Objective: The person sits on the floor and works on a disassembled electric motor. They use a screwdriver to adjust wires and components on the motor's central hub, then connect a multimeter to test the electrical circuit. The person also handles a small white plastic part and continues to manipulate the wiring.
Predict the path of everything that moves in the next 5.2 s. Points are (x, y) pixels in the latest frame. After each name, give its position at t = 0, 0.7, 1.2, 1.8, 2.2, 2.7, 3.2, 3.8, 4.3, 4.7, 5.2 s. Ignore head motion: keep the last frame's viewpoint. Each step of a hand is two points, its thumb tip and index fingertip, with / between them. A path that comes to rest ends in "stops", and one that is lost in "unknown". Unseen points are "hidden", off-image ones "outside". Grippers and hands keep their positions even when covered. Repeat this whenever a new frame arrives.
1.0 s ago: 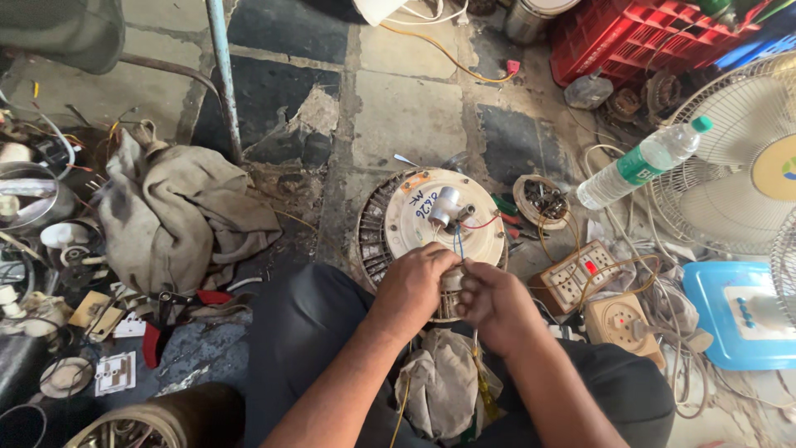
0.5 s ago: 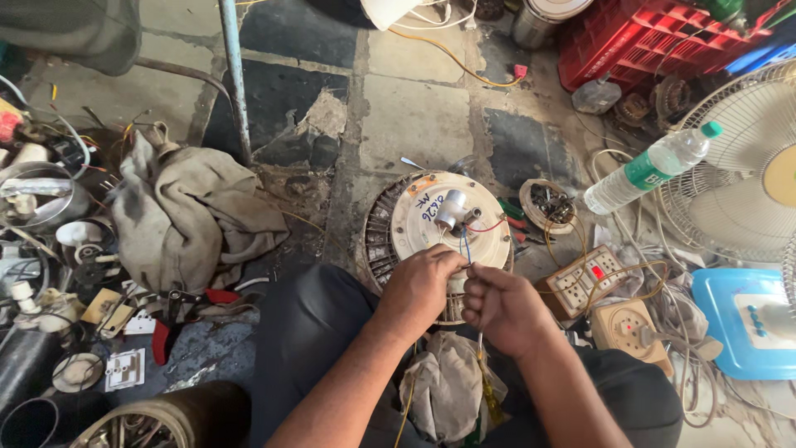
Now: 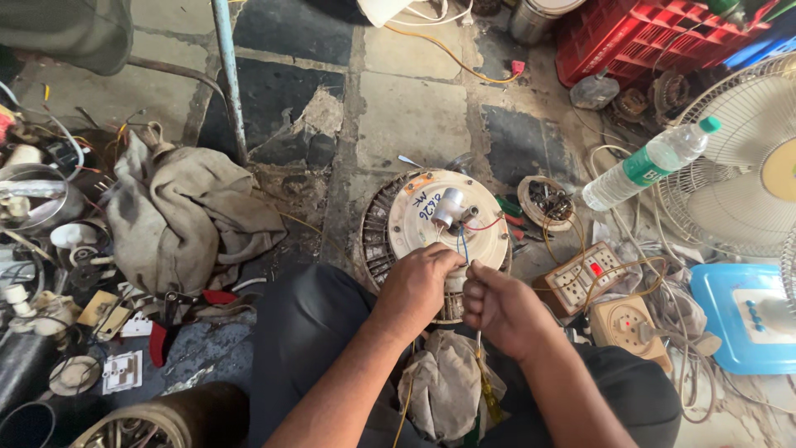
yellow wire: (407, 401) (407, 401) (407, 401) (407, 401) (339, 432) (331, 419) (268, 230) (265, 191) (401, 294) (410, 305) (343, 285)
left hand: (445, 268)/(460, 260) (443, 251)/(451, 241) (439, 239)/(441, 225) (362, 225)/(362, 215) (377, 327)/(387, 315) (376, 343)/(384, 329) (314, 241)/(305, 235) (283, 202)/(296, 194) (397, 314)/(411, 319) (415, 324)/(419, 327) (356, 310)/(363, 301)
right hand: (474, 263)/(471, 271) (493, 242)/(502, 227) (504, 241)/(518, 243) (516, 276)/(515, 292) (424, 371)/(428, 358) (414, 371)/(416, 360) (426, 363)/(425, 356) (433, 355)/(432, 346) (451, 306)/(438, 299) (461, 303)/(444, 300) (531, 294)/(529, 290)

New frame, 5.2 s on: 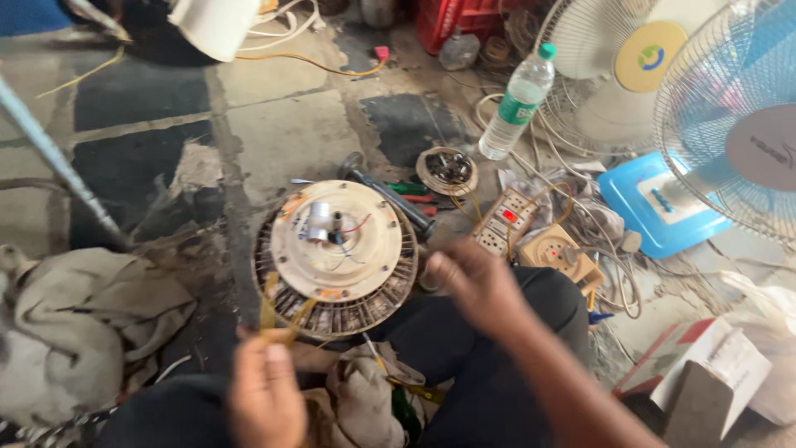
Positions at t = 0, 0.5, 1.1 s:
yellow wire: (274, 326) (196, 340) (193, 355)
left hand: (277, 350)/(284, 338) (209, 345)/(215, 324) (183, 357)/(211, 351)
right hand: (443, 264)/(444, 260) (507, 274)/(510, 263) (511, 231)/(507, 227)

